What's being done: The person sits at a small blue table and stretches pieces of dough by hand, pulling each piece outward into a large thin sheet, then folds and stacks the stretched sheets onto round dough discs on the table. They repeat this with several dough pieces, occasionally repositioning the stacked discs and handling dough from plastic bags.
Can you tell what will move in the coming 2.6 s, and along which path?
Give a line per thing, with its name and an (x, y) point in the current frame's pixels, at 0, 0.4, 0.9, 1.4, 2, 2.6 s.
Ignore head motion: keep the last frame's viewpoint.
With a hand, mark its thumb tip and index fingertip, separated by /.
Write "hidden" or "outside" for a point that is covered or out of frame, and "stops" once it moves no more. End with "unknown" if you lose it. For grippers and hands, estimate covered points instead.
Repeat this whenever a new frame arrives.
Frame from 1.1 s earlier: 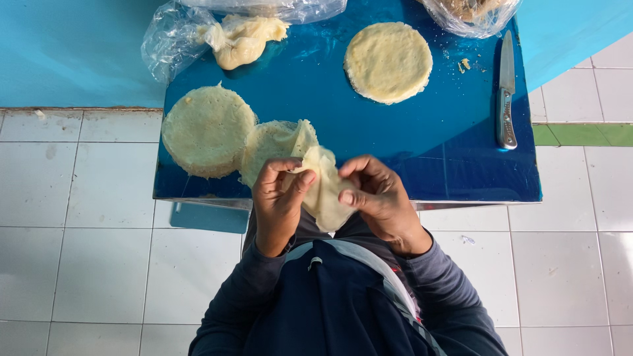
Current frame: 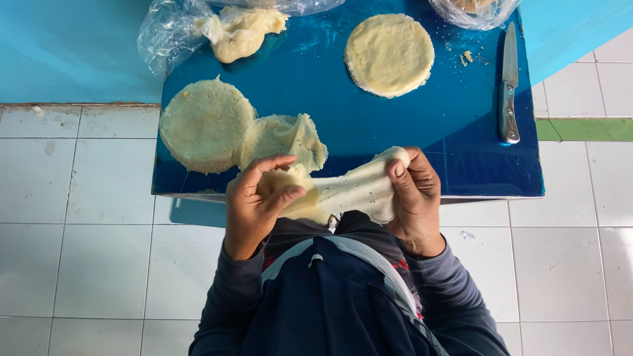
folded bunch of pale dough sheets: (294, 192) (291, 198) (289, 194) (307, 185) (286, 185) (275, 186)
thin translucent dough sheet: (368, 186) (382, 185) (369, 182) (343, 187) (366, 158) (387, 156)
left hand: (300, 187)/(290, 162) (296, 193)/(286, 173) (300, 194)/(291, 178) (320, 187)/(308, 173) (283, 176)/(279, 169) (271, 175)/(268, 168)
right hand: (397, 166)/(390, 162) (415, 165)/(411, 159) (383, 175)/(382, 163) (319, 207)/(328, 172) (356, 147)/(371, 136) (398, 149)/(396, 121)

